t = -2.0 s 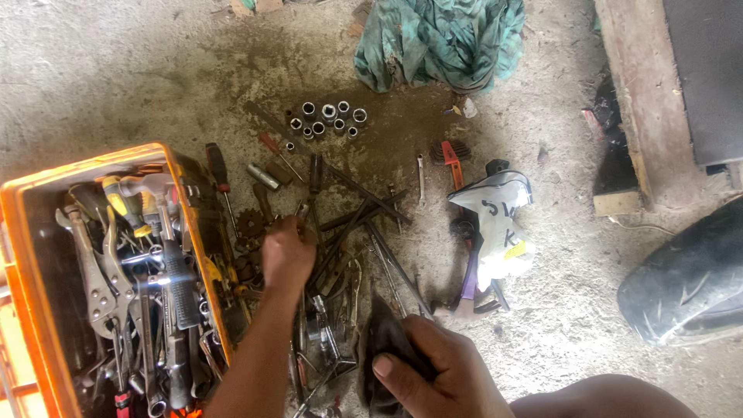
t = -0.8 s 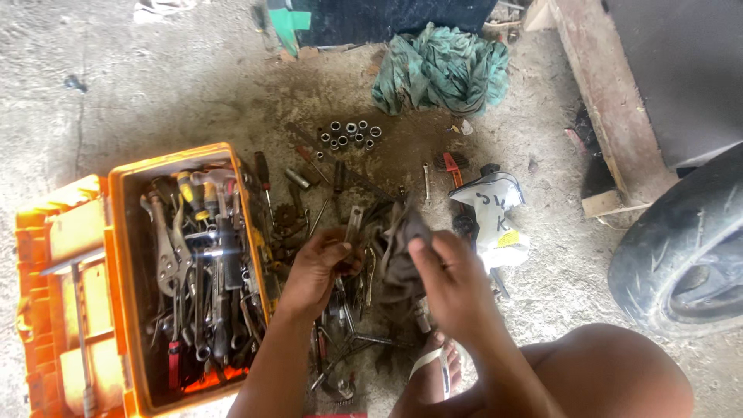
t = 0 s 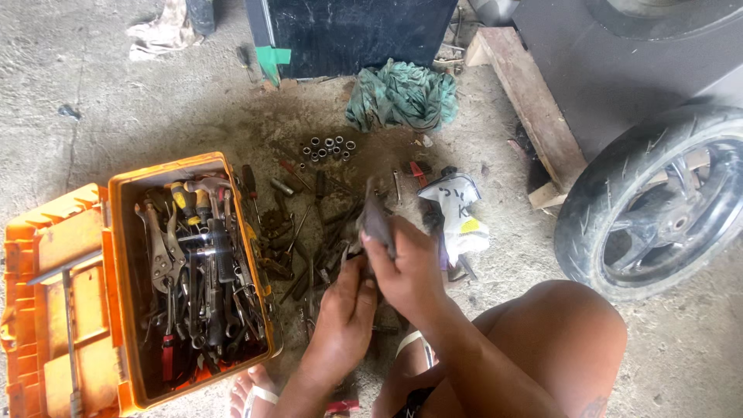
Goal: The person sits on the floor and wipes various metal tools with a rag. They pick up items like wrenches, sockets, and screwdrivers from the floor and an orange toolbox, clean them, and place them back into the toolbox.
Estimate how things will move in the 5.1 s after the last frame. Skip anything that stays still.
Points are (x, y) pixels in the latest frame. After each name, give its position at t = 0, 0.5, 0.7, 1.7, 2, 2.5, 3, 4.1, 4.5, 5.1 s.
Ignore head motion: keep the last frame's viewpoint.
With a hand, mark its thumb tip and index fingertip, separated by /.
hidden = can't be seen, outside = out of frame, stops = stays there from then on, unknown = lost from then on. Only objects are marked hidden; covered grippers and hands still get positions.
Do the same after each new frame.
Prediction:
brown-grey rag: (374, 226) (399, 227) (407, 234) (369, 233) (368, 237) (360, 267) (363, 269) (356, 282) (343, 265) (366, 259)
silver tubular socket wrench: (359, 247) (382, 253) (373, 247) (394, 252) (372, 229) (343, 243) (328, 238) (318, 250) (301, 246) (354, 275)
left hand: (367, 283)/(371, 264) (372, 283)/(366, 257) (364, 272)/(368, 255) (393, 288)/(385, 268) (378, 284)/(375, 281) (346, 249)/(349, 238) (334, 241)/(339, 241) (312, 236)/(319, 229) (310, 232)/(324, 234) (335, 243)/(352, 253)
right hand: (365, 234)/(365, 233) (394, 209)/(392, 217) (437, 198)/(418, 195) (415, 209)/(399, 202) (374, 250)/(359, 240) (366, 247)/(363, 273) (361, 248)/(364, 271) (347, 277)/(348, 277) (337, 283)/(343, 274) (357, 255)/(344, 247)

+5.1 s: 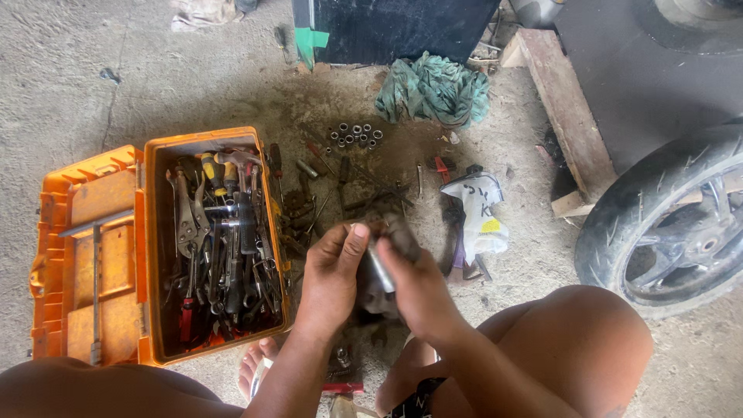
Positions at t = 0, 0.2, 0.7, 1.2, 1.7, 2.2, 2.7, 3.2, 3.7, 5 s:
brown-grey rag: (389, 250) (381, 273) (385, 264) (370, 254) (368, 214) (400, 213) (418, 212) (387, 211) (362, 227) (398, 207)
silver tubular socket wrench: (376, 264) (355, 230) (350, 256) (236, 222) (238, 205) hidden hidden hidden hidden hidden
orange and grey T-handle wrench: hidden hidden hidden hidden hidden (325, 277) (325, 270) (363, 178) (395, 187) (364, 221)
left hand: (362, 230)/(376, 242) (362, 231)/(372, 231) (330, 224)/(355, 234) (240, 238)/(228, 230) (235, 219)/(228, 206) (314, 234)/(310, 234) (313, 257)/(304, 253) (357, 230)/(368, 232) (371, 258)/(370, 261) (367, 248)/(371, 246)
right hand: (381, 245)/(368, 236) (371, 253)/(370, 264) (372, 249)/(363, 251) (357, 262)/(365, 274) (372, 213)/(368, 227) (404, 209)/(401, 215) (428, 196)/(416, 207) (440, 203)/(380, 195) (380, 236)/(370, 249) (432, 183)/(407, 184)

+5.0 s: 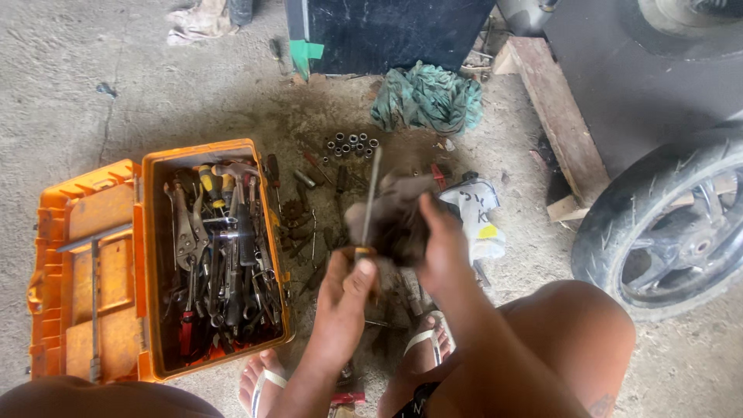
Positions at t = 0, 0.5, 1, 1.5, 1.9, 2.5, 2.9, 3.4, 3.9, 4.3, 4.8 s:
brown-grey rag: (398, 217) (372, 232) (409, 190) (349, 237) (418, 190) (371, 220) (399, 235) (372, 220) (376, 233) stops
orange and grey T-handle wrench: (366, 232) (383, 242) (396, 259) (369, 257) (392, 259) (350, 219) (373, 250) (369, 263) (372, 262) (368, 270) (369, 271)
left hand: (369, 259)/(373, 255) (382, 270)/(387, 267) (380, 281)/(398, 288) (332, 245)/(377, 260) (357, 268)/(390, 287) (334, 237)/(353, 218) (375, 264)/(359, 248) (374, 272)/(371, 266) (376, 272)/(372, 271) (375, 275)/(370, 277) (376, 276)/(369, 279)
right hand: (431, 194)/(407, 195) (394, 223)/(384, 227) (457, 171)/(440, 173) (384, 229)/(381, 249) (472, 171)/(455, 176) (385, 245)/(380, 221) (404, 219)/(398, 241) (376, 232)/(381, 209) (385, 227)/(376, 232) (385, 236)/(384, 229) (382, 238)/(394, 231)

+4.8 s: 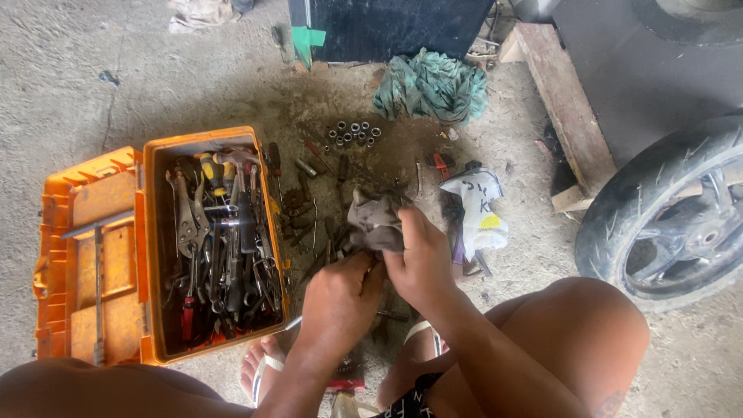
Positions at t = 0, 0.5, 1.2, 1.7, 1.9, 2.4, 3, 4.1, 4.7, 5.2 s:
brown-grey rag: (375, 222) (375, 215) (380, 233) (386, 226) (403, 215) (373, 225) (301, 231) (304, 238) (384, 206) (438, 197)
orange and grey T-handle wrench: (370, 262) (366, 259) (378, 252) (375, 256) (343, 238) (243, 243) (234, 216) (213, 163) (206, 158) (206, 158)
left hand: (377, 268)/(370, 270) (371, 267)/(374, 272) (375, 268)/(369, 269) (373, 276)/(378, 256) (341, 263)/(346, 255) (242, 234)/(248, 213) (236, 232)/(236, 226) (219, 180)/(215, 183) (331, 205)/(329, 206) (353, 269)/(343, 262)
right hand: (383, 229)/(395, 222) (382, 220)/(390, 214) (395, 206)/(389, 208) (395, 206)/(390, 217) (400, 200)/(403, 205) (372, 211)/(375, 209) (302, 226)/(303, 238) (303, 240)/(307, 249) (398, 190)/(386, 187) (456, 183)/(440, 182)

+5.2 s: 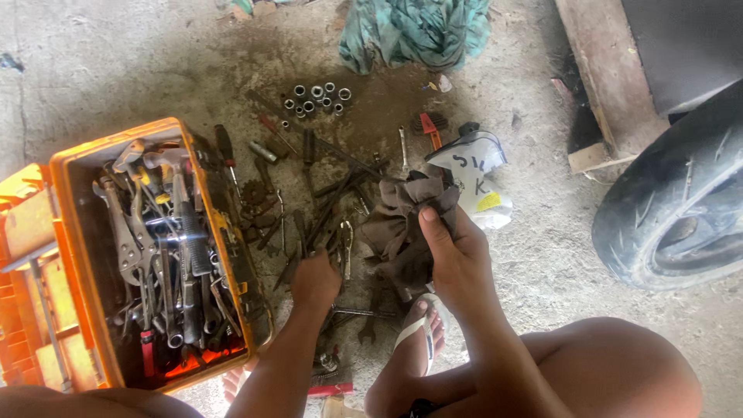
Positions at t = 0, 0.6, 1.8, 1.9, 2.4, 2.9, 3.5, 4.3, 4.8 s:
brown-grey rag: (406, 226) (420, 208) (374, 272) (354, 270) (346, 283) (346, 266) (370, 273) (385, 264) (371, 281)
tarnished tubular socket wrench: hidden (328, 229) (358, 305) (346, 302) (344, 319) (347, 315) (364, 302) (359, 311) (358, 316)
left hand: (331, 266)/(321, 256) (332, 244)/(320, 243) (349, 339)/(364, 324) (340, 335)/(359, 319) (350, 334)/(372, 316) (340, 321)/(365, 316) (368, 332)/(379, 310) (360, 341)/(371, 321) (354, 331)/(380, 326)
right hand: (429, 210)/(411, 198) (441, 196)/(417, 188) (379, 248)/(368, 239) (364, 276)/(360, 258) (358, 284)/(352, 263) (362, 277)/(365, 253) (378, 255)/(388, 250) (389, 245)/(389, 234) (373, 278)/(381, 244)

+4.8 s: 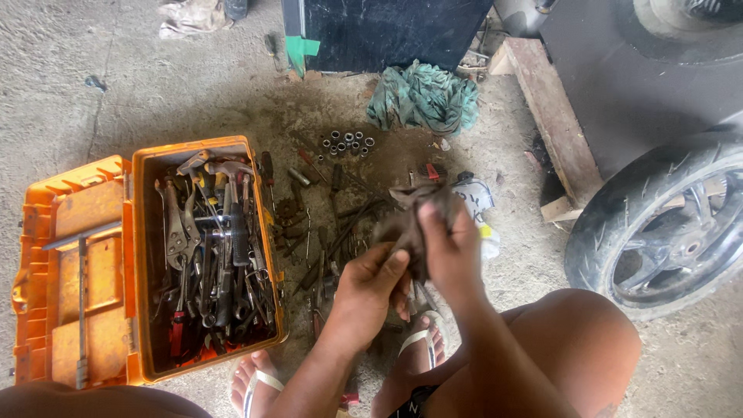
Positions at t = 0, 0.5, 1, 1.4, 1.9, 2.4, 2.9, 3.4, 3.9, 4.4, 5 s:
brown-grey rag: (416, 221) (383, 220) (395, 224) (399, 221) (406, 229) (412, 266) (370, 313) (409, 283) (367, 238) (362, 249) (385, 256)
tarnished tubular socket wrench: (403, 250) (395, 250) (387, 251) (401, 248) (392, 252) (314, 217) (341, 226) (305, 213) (339, 227) (326, 225) (289, 230)
left hand: (403, 255)/(416, 262) (400, 254)/(406, 261) (383, 251)/(367, 238) (382, 254)/(380, 224) (405, 264)/(386, 228) (279, 206)/(312, 208) (318, 218)/(338, 217) (298, 202)/(315, 214) (356, 230)/(358, 227) (340, 222)/(344, 231) (292, 225)/(293, 233)
right hand: (421, 212)/(422, 199) (406, 226)/(393, 231) (407, 236)/(395, 246) (400, 252)/(400, 218) (403, 252)/(399, 232) (406, 266)/(406, 265) (362, 353)/(371, 326) (426, 275)/(413, 258) (372, 251)/(371, 219) (368, 258)/(367, 253) (381, 244)/(386, 250)

